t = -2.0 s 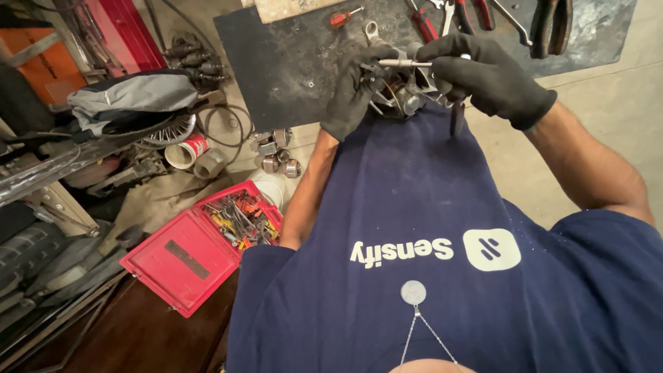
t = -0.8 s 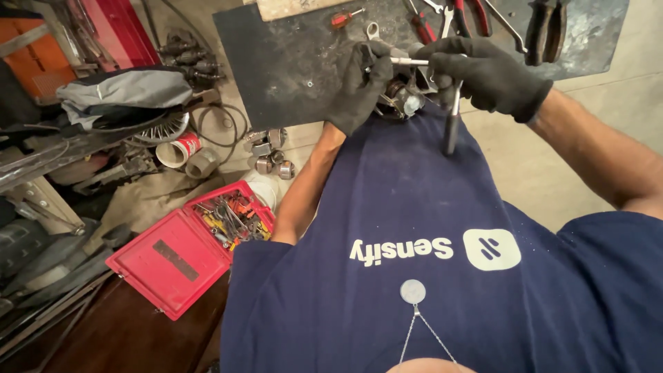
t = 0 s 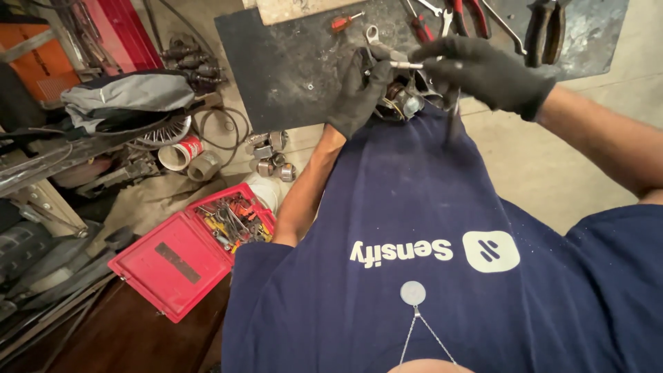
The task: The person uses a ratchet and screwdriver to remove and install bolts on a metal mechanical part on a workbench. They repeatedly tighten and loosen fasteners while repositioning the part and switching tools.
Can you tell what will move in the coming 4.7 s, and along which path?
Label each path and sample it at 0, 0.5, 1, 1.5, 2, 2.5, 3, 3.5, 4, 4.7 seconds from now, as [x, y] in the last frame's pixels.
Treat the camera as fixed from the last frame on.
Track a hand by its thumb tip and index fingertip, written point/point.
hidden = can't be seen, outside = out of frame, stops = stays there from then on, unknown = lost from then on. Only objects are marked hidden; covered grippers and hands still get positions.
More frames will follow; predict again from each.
ratchet with socket extension: [452, 70] [453, 73] [461, 78] [430, 56] [422, 68] [427, 65] [428, 70] [430, 61] [418, 58] [450, 65]
metal motor assembly: [400, 92] [400, 93] [402, 90] [399, 90] [400, 92] [402, 90] [398, 90] [399, 89] [392, 91] [366, 87]
left hand: [384, 61]/[387, 57] [386, 61]/[390, 58] [391, 65]/[396, 60] [376, 64]/[385, 39] [387, 76]/[379, 47] [381, 70]/[390, 50] [395, 71]/[394, 49] [385, 55]/[386, 43] [396, 61]/[385, 40] outside
right hand: [426, 72]/[424, 56] [426, 64]/[424, 62] [429, 68]/[444, 70] [409, 56]/[418, 71] [397, 75]/[404, 87] [401, 80]/[402, 86] [401, 80]/[401, 84] [408, 68]/[419, 77] [396, 66]/[408, 68] [435, 44]/[434, 51]

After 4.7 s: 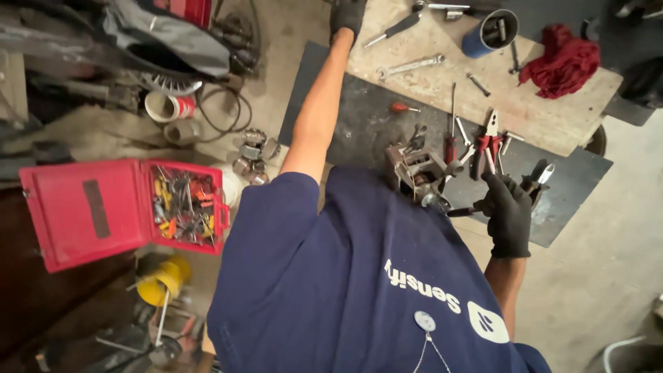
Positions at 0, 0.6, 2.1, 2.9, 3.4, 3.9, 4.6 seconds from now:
ratchet with socket extension: [491, 197] [480, 187] [485, 229] [498, 207] [512, 209] [512, 215] [508, 216]
metal motor assembly: [418, 173] [435, 179] [430, 198] [439, 194] stops
left hand: outside/[361, 1] [422, 137]/[433, 135] [443, 197]/[446, 187] [462, 196]/[464, 183] [459, 185]/[457, 166] [457, 190]/[451, 157] [464, 194]/[451, 158]
right hand: [489, 177]/[483, 180] [453, 168]/[463, 178] [472, 230]/[474, 217] [502, 204]/[479, 191] [495, 215]/[490, 185] [500, 219]/[494, 188] [504, 201]/[504, 225]

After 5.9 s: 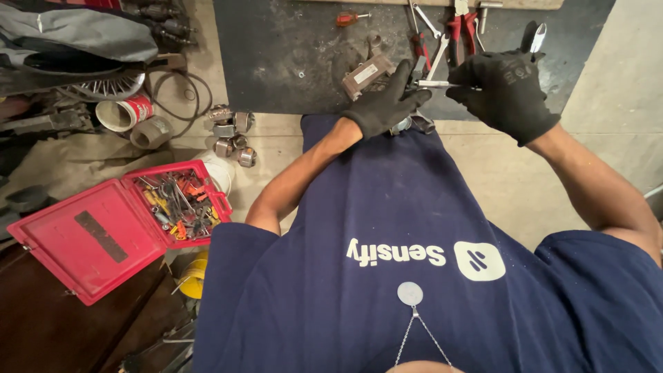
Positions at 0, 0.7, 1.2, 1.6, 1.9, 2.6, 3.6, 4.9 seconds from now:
ratchet with socket extension: [474, 86] [467, 89] [467, 87] [468, 87] [468, 86] [465, 81] [462, 77] [520, 86]
left hand: [428, 92]/[410, 58] [428, 91]/[408, 56] [426, 88]/[404, 56] [427, 88]/[405, 55] [427, 85]/[407, 55] [425, 83]/[402, 54] [425, 82]/[402, 54] [374, 47]/[358, 28]
right hand: [451, 91]/[453, 81] [446, 94]/[452, 90] [447, 88]/[451, 85] [451, 87]/[452, 89] [456, 87]/[446, 88] [447, 85]/[450, 78] [445, 79]/[451, 80] [543, 50]/[533, 56]

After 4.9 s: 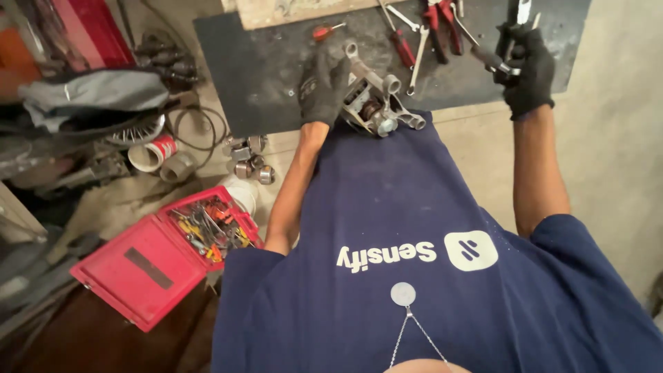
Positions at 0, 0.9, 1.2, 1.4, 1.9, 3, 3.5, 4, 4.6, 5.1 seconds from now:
ratchet with socket extension: [508, 67] [315, 47] [321, 64] stops
metal motor assembly: [373, 99] [368, 96] [368, 96] [368, 96] [368, 96] [363, 94] [362, 85] [381, 97] [380, 79] [382, 92]
left hand: [344, 62]/[328, 47] [263, 56]/[257, 46] [270, 74]/[270, 70] [275, 75]/[276, 71] [291, 61]/[283, 56] outside/[297, 18] outside [425, 61]/[413, 69] [378, 40]/[374, 50] [387, 79]/[392, 88]
right hand: [519, 30]/[510, 37] [442, 40]/[449, 45] [443, 39]/[450, 31] [447, 33]/[448, 34] [444, 25]/[450, 27] [365, 49]/[368, 60] [388, 55]/[388, 46] [412, 110]/[423, 99] [404, 38]/[415, 39] [415, 50]/[426, 70]

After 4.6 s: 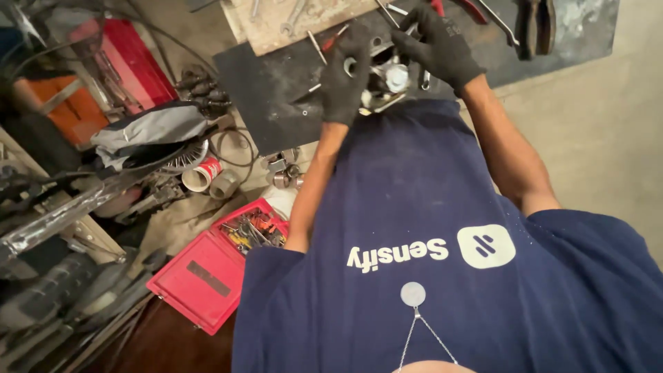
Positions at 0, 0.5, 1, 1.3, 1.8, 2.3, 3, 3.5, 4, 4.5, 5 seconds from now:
metal motor assembly: [383, 77] [388, 89] [375, 107] [370, 99] [373, 95] [374, 93] [388, 91] [386, 100] [382, 102] [380, 98] [379, 96]
long red-handled screwdriver: [394, 23] [394, 23] [394, 23] [394, 23] [394, 23] [394, 23] [408, 18] [462, 130] [462, 115] [458, 107] [448, 106]
left hand: [365, 44]/[365, 53] [380, 80]/[388, 88] [323, 78]/[332, 100] [314, 65]/[328, 85] [320, 60]/[341, 84] [331, 70]/[343, 87] [363, 72]/[371, 57] [381, 85]/[377, 74] [381, 84]/[380, 82] [396, 88]/[382, 76] [401, 86]/[390, 75]
right hand: [394, 35]/[405, 33] [406, 44]/[424, 61] [392, 88]/[400, 89] [386, 62]/[387, 70] [425, 22]/[422, 25] [520, 25]/[524, 26] [408, 31]/[411, 27] [471, 140]/[460, 119] [473, 125]/[462, 110] [467, 118]/[455, 101] [458, 115]/[441, 105]

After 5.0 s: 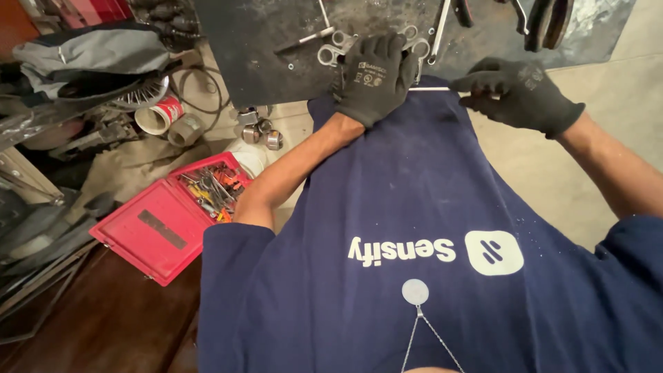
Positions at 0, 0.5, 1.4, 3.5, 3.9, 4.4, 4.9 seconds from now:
metal motor assembly: [381, 62] [390, 60] [395, 64] [370, 35] [369, 36] [371, 28] [365, 33]
long red-handled screwdriver: [456, 89] [435, 97] [448, 103] [424, 71] [419, 71] [418, 51] [408, 64]
left hand: [415, 56]/[404, 41] [413, 55]/[427, 36] [405, 51]/[426, 31] [383, 30]/[390, 6] [362, 60]/[368, 41] [354, 52]/[361, 34] [340, 44]/[349, 28]
right hand: [466, 102]/[452, 88] [445, 116]/[427, 98] [456, 119]/[451, 101] [430, 92]/[416, 66] [430, 89]/[416, 63] [433, 72]/[420, 47] [424, 85]/[410, 60]

